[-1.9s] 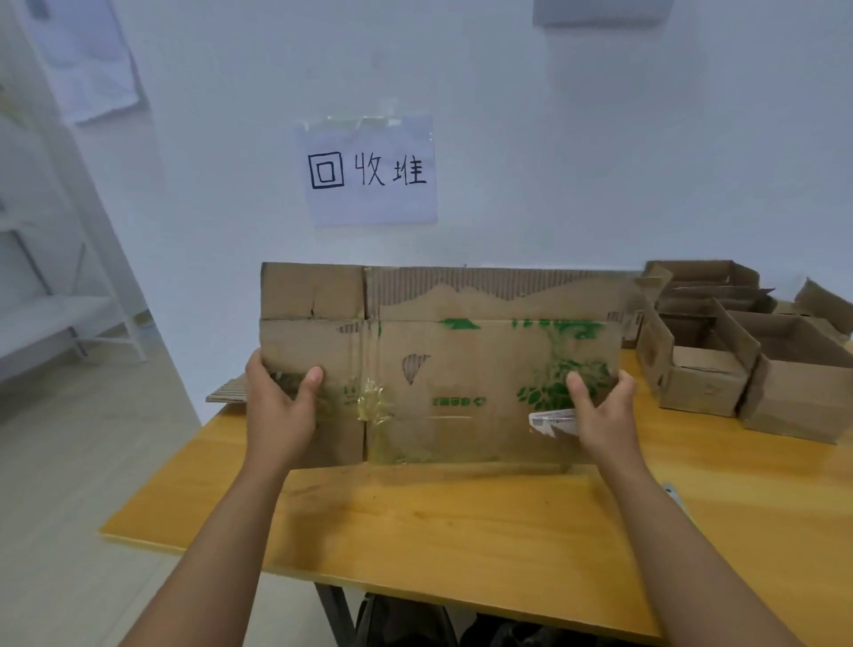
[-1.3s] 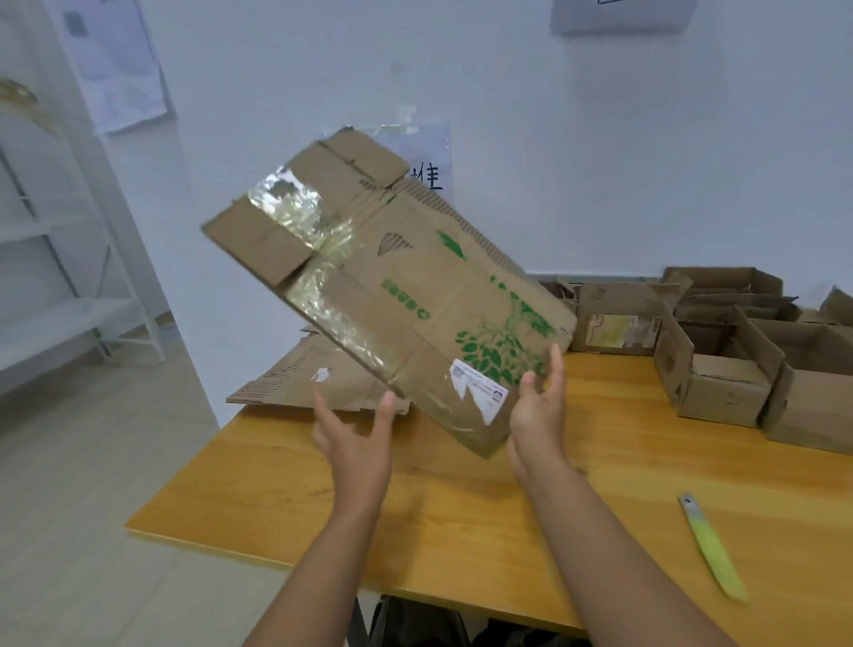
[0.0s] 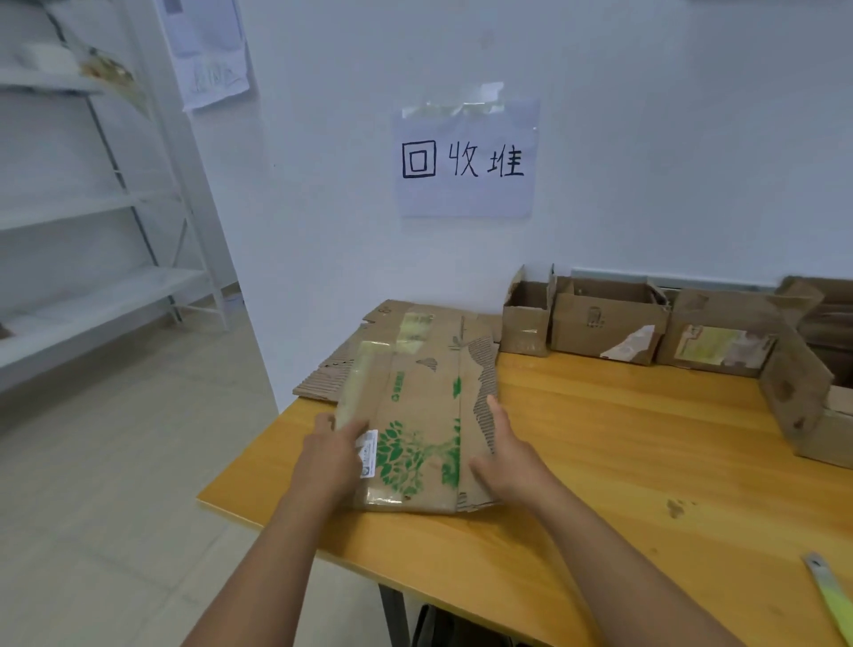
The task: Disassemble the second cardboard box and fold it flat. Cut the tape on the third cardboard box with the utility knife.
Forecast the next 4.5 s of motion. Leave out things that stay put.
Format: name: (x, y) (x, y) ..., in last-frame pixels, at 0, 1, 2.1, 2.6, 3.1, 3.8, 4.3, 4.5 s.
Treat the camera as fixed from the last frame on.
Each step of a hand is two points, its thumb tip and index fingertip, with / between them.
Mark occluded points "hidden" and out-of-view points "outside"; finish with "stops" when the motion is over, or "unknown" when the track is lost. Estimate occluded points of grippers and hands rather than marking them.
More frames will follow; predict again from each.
flattened cardboard box with green tree print: (420, 407) (423, 417) (414, 386) (414, 406) (412, 395) (384, 363) stops
left hand: (346, 447)/(363, 414) (392, 417)/(343, 401) (374, 355)/(372, 342) (418, 361)/(409, 351) (426, 369)/(418, 363) (577, 389)/(565, 364) (832, 442)/(825, 399) outside
right hand: (469, 454)/(486, 400) (451, 430)/(486, 397) (438, 364)/(452, 352) (424, 356)/(430, 342) (432, 361)/(436, 343) (633, 413)/(628, 381) outside outside

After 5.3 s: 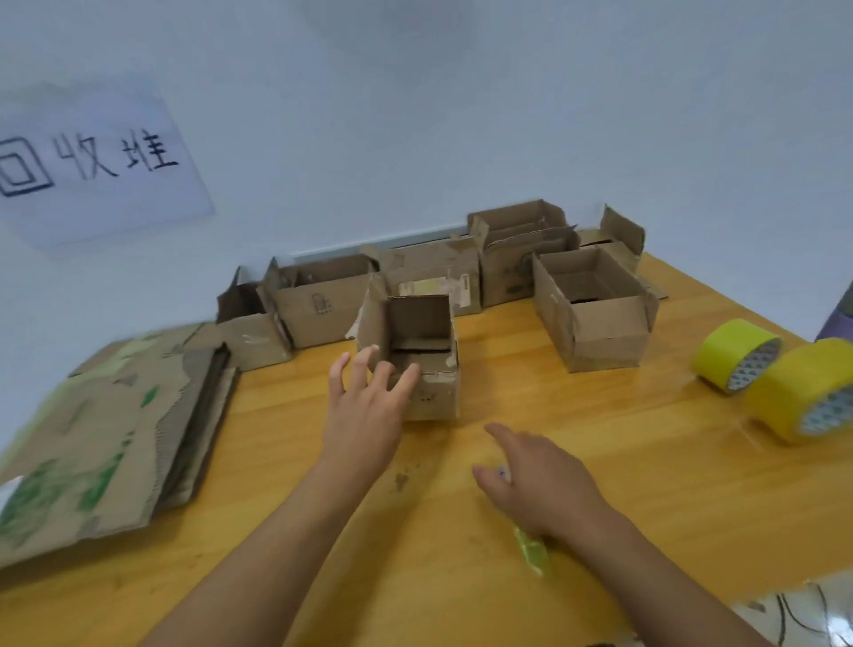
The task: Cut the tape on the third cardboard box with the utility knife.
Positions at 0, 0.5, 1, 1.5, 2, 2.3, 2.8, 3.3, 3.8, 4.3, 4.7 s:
small taped cardboard box with white label: (413, 358) (345, 390) (333, 363) (315, 382) (319, 399) (302, 381) (326, 395) (340, 394) (358, 411) (342, 411) (348, 411)
yellow utility knife: (525, 536) (494, 500) (472, 460) (364, 308) (354, 324) (383, 330) (351, 330) (361, 345) (385, 361) (370, 370) (374, 366)
left hand: (386, 407)/(406, 372) (354, 459)/(345, 417) (339, 420)/(317, 381) (233, 393)/(246, 381) (284, 401)/(230, 350) (268, 369)/(200, 335) (279, 370)/(246, 338) (302, 373)/(267, 333) (327, 387)/(293, 340) (318, 393)/(275, 346) (333, 405)/(287, 351)
right hand: (476, 467)/(486, 420) (473, 499)/(489, 473) (469, 441)/(453, 441) (327, 376)/(381, 296) (323, 370)/(359, 325) (361, 332)/(378, 318) (323, 323)/(321, 316) (335, 343)/(331, 317) (356, 356)/(359, 337) (343, 369)/(350, 341) (346, 366)/(355, 338)

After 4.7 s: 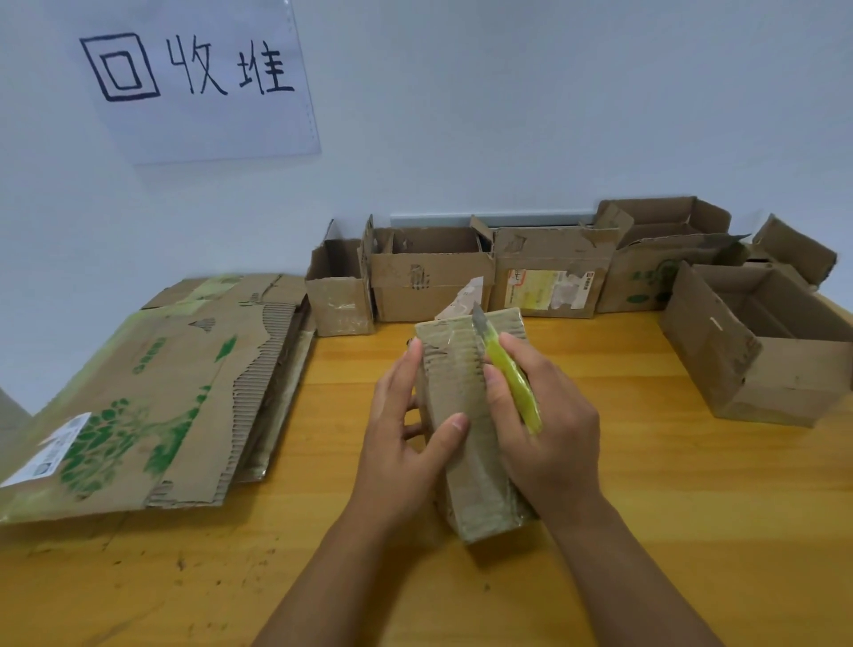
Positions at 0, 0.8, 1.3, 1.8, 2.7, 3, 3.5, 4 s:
small taped cardboard box with white label: (472, 422) (463, 416) (462, 416) (459, 416) (451, 404) (452, 400) (454, 405) (454, 415)
yellow utility knife: (508, 371) (487, 369) (487, 352) (493, 383) (499, 433) (501, 434) (517, 458) (540, 511)
left hand: (467, 416)/(416, 335) (463, 417)/(415, 342) (461, 422)/(412, 344) (454, 419)/(417, 348) (444, 410)/(394, 347) (477, 444)/(401, 360) (467, 462)/(442, 393) (463, 452)/(435, 388)
right hand: (492, 371)/(502, 336) (481, 365)/(483, 338) (472, 345)/(474, 328) (476, 372)/(476, 369) (485, 421)/(485, 417) (485, 423)/(487, 415) (498, 447)/(500, 443) (521, 492)/(519, 488)

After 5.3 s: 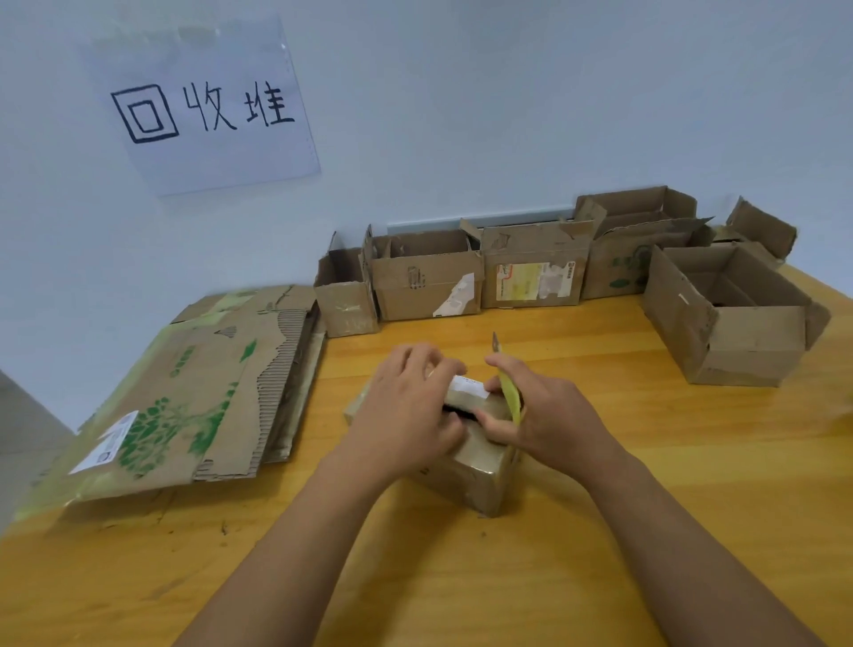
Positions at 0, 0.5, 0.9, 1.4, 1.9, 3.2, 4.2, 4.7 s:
small taped cardboard box with white label: (446, 440) (433, 434) (431, 433) (429, 433) (429, 435) (432, 433) (438, 427) (440, 426)
yellow utility knife: (508, 384) (543, 395) (588, 370) (547, 401) (543, 372) (579, 419) (577, 423) (616, 386)
left hand: (460, 410)/(461, 369) (482, 405)/(497, 376) (492, 406)/(498, 380) (489, 409)/(499, 382) (491, 397)/(499, 381) (510, 432)/(476, 413) (528, 443)/(486, 398) (527, 451)/(495, 396)
right hand: (475, 421)/(480, 358) (508, 406)/(525, 368) (578, 354)/(562, 396) (539, 383)/(536, 395) (531, 359)/(531, 374) (566, 420)/(552, 401) (566, 426)/(547, 410) (621, 371)/(610, 346)

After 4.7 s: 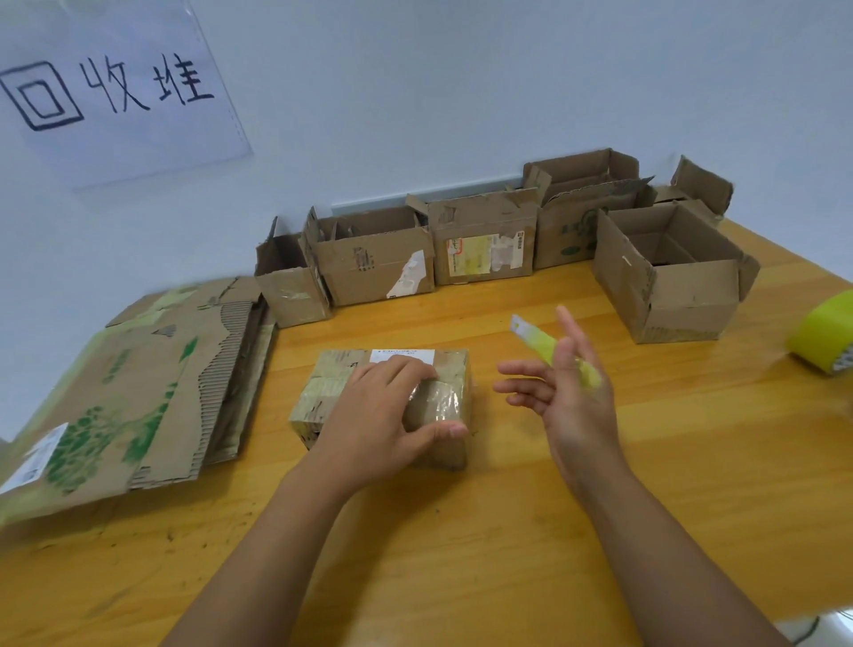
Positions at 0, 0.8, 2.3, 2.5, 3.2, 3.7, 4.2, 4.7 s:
small taped cardboard box with white label: (382, 408) (412, 395) (348, 419) (346, 418) (345, 418) (346, 415) (347, 397) (344, 383)
yellow utility knife: (554, 352) (508, 347) (466, 365) (464, 369) (488, 344) (471, 356) (458, 357) (465, 366)
left hand: (468, 426)/(440, 373) (403, 385)/(375, 345) (405, 378)/(417, 347) (404, 375)/(418, 346) (392, 362)/(386, 348) (405, 368)/(408, 349) (419, 421)/(407, 380) (420, 418)/(403, 376)
right hand: (557, 337)/(547, 313) (482, 352)/(490, 327) (459, 353)/(463, 365) (455, 354)/(453, 365) (487, 330)/(476, 347) (462, 352)/(445, 344) (450, 357)/(436, 340) (461, 368)/(449, 361)

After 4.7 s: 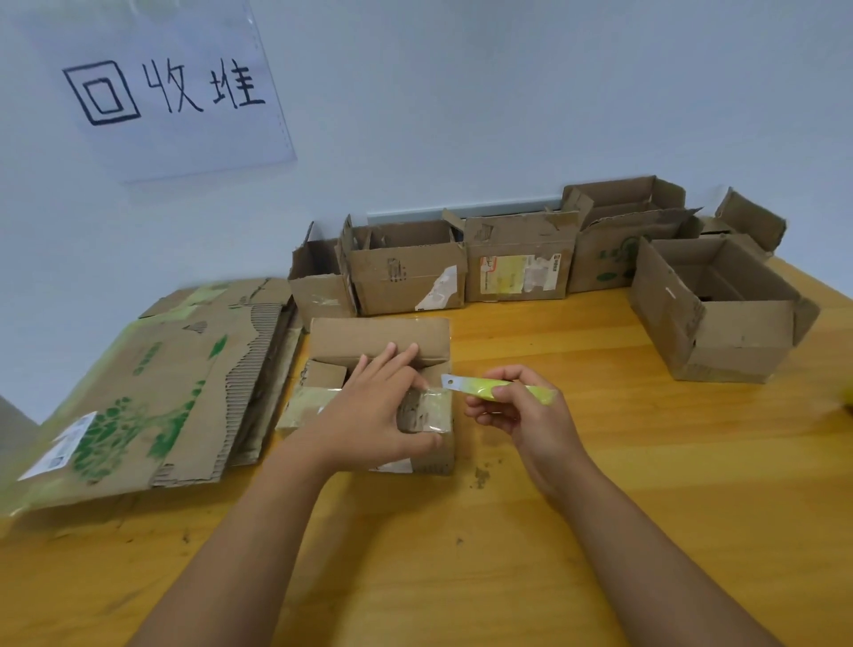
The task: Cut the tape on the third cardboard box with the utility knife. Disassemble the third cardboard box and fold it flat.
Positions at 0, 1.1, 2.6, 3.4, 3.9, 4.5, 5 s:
small taped cardboard box with white label: (373, 398) (372, 390) (377, 398) (360, 418) (359, 422) (332, 383) (346, 395)
yellow utility knife: (497, 390) (515, 356) (496, 516) stops
left hand: (449, 441)/(432, 395) (447, 431)/(428, 374) (357, 401)/(309, 347) (335, 434)/(260, 377) (289, 458)/(266, 387) (212, 382)/(247, 358) (208, 384)/(254, 386)
right hand: (493, 391)/(481, 383) (519, 348)/(504, 336) (464, 397)/(442, 377) (376, 415)/(435, 364) (448, 397)/(439, 338) (410, 383)/(422, 327) (453, 346)/(427, 353)

